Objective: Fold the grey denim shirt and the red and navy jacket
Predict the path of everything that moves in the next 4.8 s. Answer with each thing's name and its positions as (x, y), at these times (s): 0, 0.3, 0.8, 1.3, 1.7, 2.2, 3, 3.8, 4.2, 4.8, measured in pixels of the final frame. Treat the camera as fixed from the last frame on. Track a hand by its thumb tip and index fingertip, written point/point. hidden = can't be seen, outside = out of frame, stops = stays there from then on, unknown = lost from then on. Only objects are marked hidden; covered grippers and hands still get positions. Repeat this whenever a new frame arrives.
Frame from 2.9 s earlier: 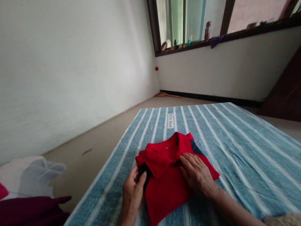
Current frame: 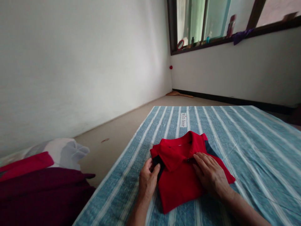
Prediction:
left hand: (159, 163)/(156, 157) (159, 163)/(157, 158) (160, 164)/(160, 167) (163, 165)/(161, 165) (162, 165)/(162, 163) (164, 164)/(164, 160) (165, 162)/(162, 154) (161, 157)/(161, 155) (154, 154)/(154, 152) (153, 146)/(152, 146)
right hand: (195, 165)/(192, 156) (196, 164)/(191, 155) (196, 159)/(192, 154) (213, 151)/(211, 149) (209, 147)/(212, 151) (208, 146)/(211, 151) unknown

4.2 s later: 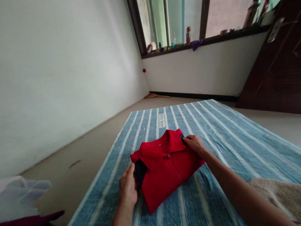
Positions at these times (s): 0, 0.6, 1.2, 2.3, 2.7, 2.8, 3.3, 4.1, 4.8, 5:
red and navy jacket: (166, 166) (168, 163) (169, 162) stops
left hand: (136, 164)/(136, 162) (134, 156)/(133, 156) (136, 155)/(136, 157) (143, 156)/(143, 152) (140, 158)/(141, 155) (139, 158)/(141, 154) (144, 156)/(145, 152) (142, 157)/(143, 152) stops
right hand: (183, 138)/(184, 142) (180, 136)/(178, 136) (178, 134)/(178, 137) (176, 135)/(177, 140) (176, 135)/(178, 139) (176, 135)/(178, 139) (177, 133)/(178, 139) (177, 135)/(177, 135) (178, 133)/(179, 134) (179, 133)/(179, 135)

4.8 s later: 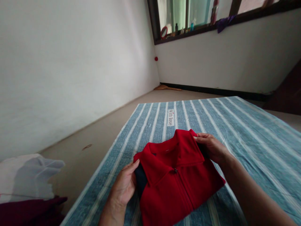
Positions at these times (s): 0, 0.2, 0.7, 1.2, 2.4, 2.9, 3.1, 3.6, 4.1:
left hand: (142, 162)/(145, 157) (142, 161)/(145, 156) (141, 159)/(145, 153) (145, 159)/(143, 157) (142, 158)/(145, 154) (143, 156)/(144, 154) (144, 155)/(141, 150) (144, 156)/(142, 148) (149, 143)/(146, 139)
right hand: (192, 140)/(193, 140) (192, 140)/(192, 141) (189, 140)/(188, 138) stops

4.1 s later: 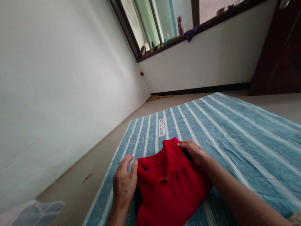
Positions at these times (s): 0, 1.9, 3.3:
red and navy jacket: (171, 186) (171, 180) (169, 178)

